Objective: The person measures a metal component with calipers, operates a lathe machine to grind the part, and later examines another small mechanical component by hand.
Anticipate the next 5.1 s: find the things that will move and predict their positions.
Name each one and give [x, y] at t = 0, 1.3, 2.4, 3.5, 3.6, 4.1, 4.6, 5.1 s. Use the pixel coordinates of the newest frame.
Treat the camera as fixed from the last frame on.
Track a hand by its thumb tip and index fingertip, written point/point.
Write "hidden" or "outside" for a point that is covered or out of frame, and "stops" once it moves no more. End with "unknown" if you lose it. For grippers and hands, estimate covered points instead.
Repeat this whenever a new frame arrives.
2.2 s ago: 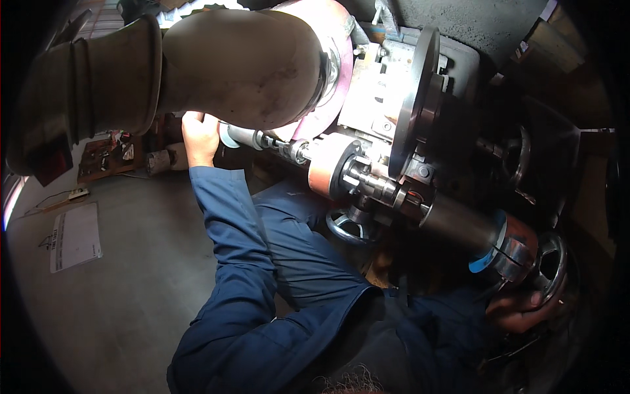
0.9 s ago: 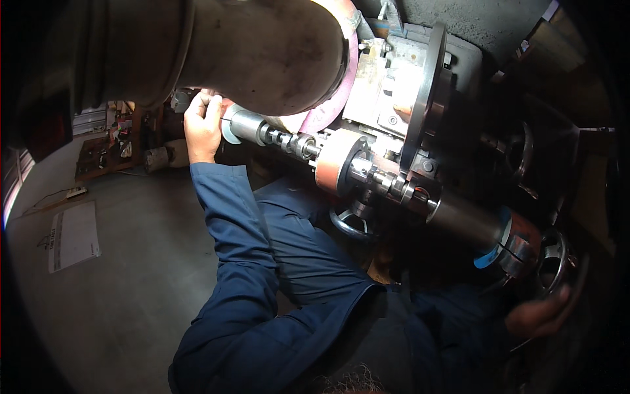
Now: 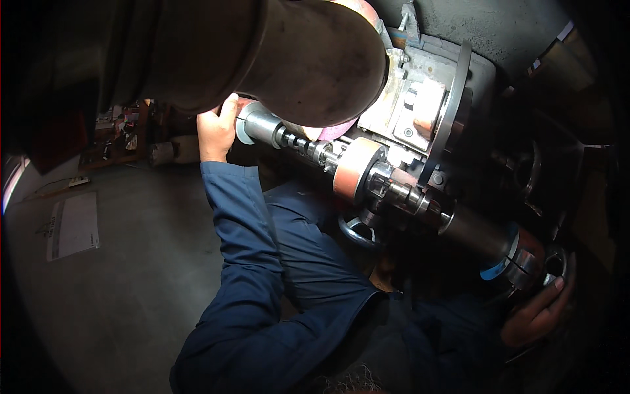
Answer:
large spoked chrome handwheel: [558, 271] [563, 257] [560, 262] [558, 275] [558, 274] [559, 257] [563, 239] [553, 256]
steel camshaft in holder with orange collar: [358, 170] [359, 169] [359, 169] [360, 167] [359, 168] [361, 168] [359, 155] [362, 152]
left hand: [233, 95]/[240, 96] [230, 95]/[232, 96] [234, 91]/[235, 98] [237, 92]/[236, 101] [236, 93]/[236, 101] [236, 91]/[235, 101] [232, 80]/[235, 85] [217, 74]/[214, 79]
right hand: [563, 280]/[571, 255] [562, 236]/[566, 229] [566, 259]/[569, 239] [561, 275]/[572, 253] [562, 272]/[572, 250] [557, 237]/[566, 229] [555, 222]/[571, 208] [562, 209]/[568, 209]

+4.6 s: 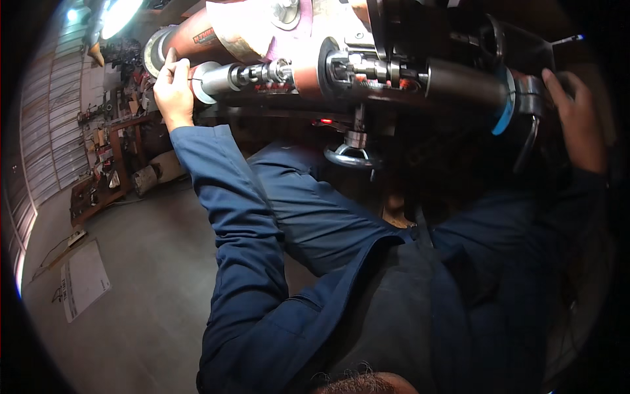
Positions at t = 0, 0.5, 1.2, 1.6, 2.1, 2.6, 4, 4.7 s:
green digital caliper: hidden hidden hidden hidden hidden hidden [354, 118] [294, 131]
large spoked chrome handwheel: [561, 101] [559, 121] [554, 115] [569, 134] [561, 157] stops
steel camshaft in holder with orange collar: [317, 69] [319, 65] [331, 66] [314, 44] [293, 32] [325, 50] [261, 110] [219, 130]
left hand: [183, 61]/[187, 65] [168, 60]/[167, 68] [186, 56]/[186, 52] [208, 60]/[207, 49] [198, 55]/[198, 44] [208, 65]/[209, 52] [204, 82]/[190, 83] [200, 92]/[184, 91]
right hand: [544, 83]/[554, 71] [544, 63]/[551, 71] [547, 64]/[552, 72] unknown

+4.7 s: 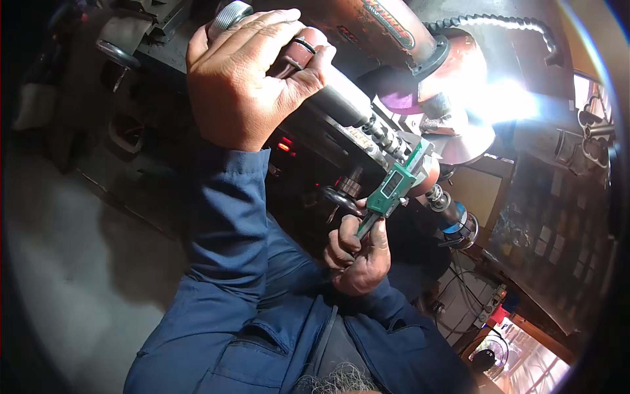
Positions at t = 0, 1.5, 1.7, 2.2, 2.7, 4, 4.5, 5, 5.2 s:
green digital caliper: [393, 187] [387, 183] [388, 182] [389, 181] [387, 181] [474, 254] [490, 254] [389, 189] [391, 190]
steel camshaft in holder with orange collar: [418, 172] [402, 152] [400, 152] [396, 154] [401, 160] [407, 168] [423, 169] [425, 168] [427, 165]
left hand: [333, 57]/[309, 22] [331, 56]/[310, 20] [333, 58]/[310, 22] [322, 53]/[304, 20] [328, 55]/[311, 22] [319, 53]/[296, 24] [322, 54]/[301, 23] [317, 50]/[303, 21] [316, 50]/[303, 21]
right hand: [391, 220]/[360, 199] [385, 211]/[347, 196] [385, 211]/[345, 194] [387, 209]/[342, 195] [388, 214]/[341, 196] [466, 242]/[460, 249] [472, 267]/[465, 235] [385, 219]/[354, 196] [385, 219]/[353, 195]

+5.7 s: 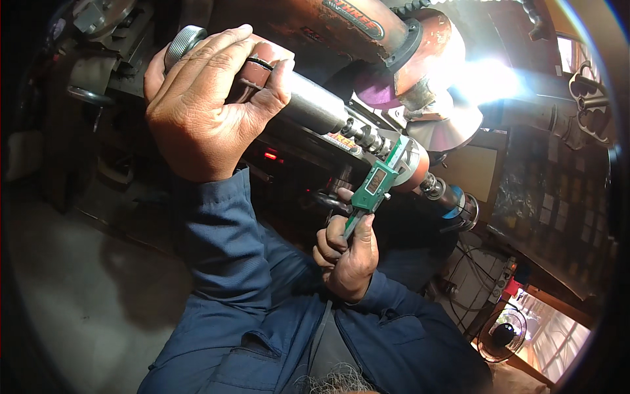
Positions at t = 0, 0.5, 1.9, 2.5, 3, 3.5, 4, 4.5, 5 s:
green digital caliper: [376, 183] [384, 181] [437, 243] [490, 296] [410, 296] [397, 297] [424, 283] hidden hidden
steel camshaft in holder with orange collar: [407, 164] [405, 165] [412, 169] [309, 101] [268, 69] [307, 89] [341, 95] [341, 100] [338, 105]
left hand: [282, 64]/[258, 35] [285, 63]/[260, 37] [269, 60]/[249, 37] [193, 25]/[195, 11] outside outside outside outside outside
right hand: [380, 213]/[341, 189] [388, 211]/[335, 214] [417, 274]/[375, 254] [479, 299]/[473, 292] [404, 297]/[407, 303] [394, 300]/[401, 301] [426, 278]/[433, 283] [342, 213]/[339, 190] [337, 213]/[318, 182]

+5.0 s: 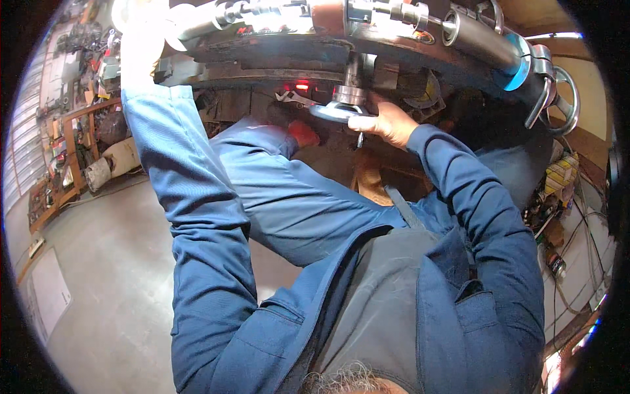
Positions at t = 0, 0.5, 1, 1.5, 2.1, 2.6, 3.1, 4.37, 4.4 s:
large spoked chrome handwheel: [559, 100] [559, 100] [559, 100] [559, 100] [566, 94] [564, 84] [566, 87] stops
small chrome handwheel with crank: [344, 113] [342, 115] [343, 117] [343, 117] [343, 117] [343, 117] [340, 123] [335, 128] [335, 129]
steel camshaft in holder with orange collar: [331, 14] [331, 16] [333, 24] [335, 27] [334, 3] [318, 29] [321, 31] [313, 48] [313, 49]
left hand: [159, 5]/outside [158, 7]/[166, 3] [166, 9]/[173, 5] [170, 7]/outside [162, 15]/[167, 18] [266, 92]/[263, 87] [348, 114]/[330, 104] [337, 122]/[326, 113] [336, 123]/[325, 114]
right hand: [350, 126]/[342, 98] [345, 128]/[340, 103] [366, 134]/[373, 105] [582, 122]/[590, 108] [572, 89]/[568, 78] [577, 119]/[580, 97] [575, 139]/[594, 137] [570, 106]/[566, 89] [570, 105]/[566, 89]

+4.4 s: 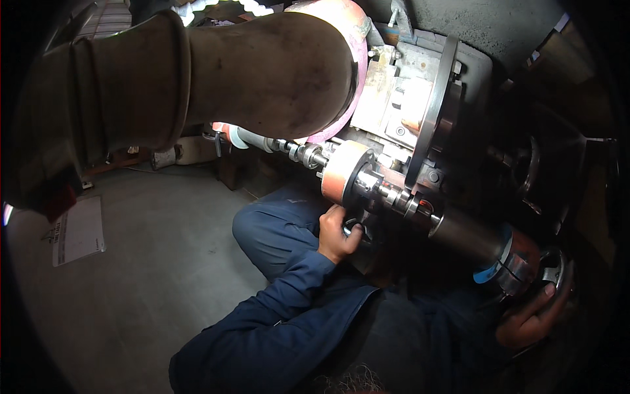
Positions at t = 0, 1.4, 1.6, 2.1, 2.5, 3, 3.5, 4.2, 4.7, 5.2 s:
left hand: [357, 224]/[352, 213] [372, 241]/[366, 203] [371, 241]/[368, 203] [371, 243]/[369, 201] [365, 244]/[369, 195] [368, 246]/[370, 200] [369, 251]/[373, 192] [363, 244]/[371, 203] stops
right hand: [556, 288]/[568, 264] [560, 281]/[571, 258] [561, 280]/[571, 257] [560, 280]/[572, 256] [560, 280]/[572, 257] [557, 283]/[569, 260] [554, 288]/[566, 264] [557, 284]/[568, 263] [561, 279]/[572, 255] [562, 276]/[572, 251]

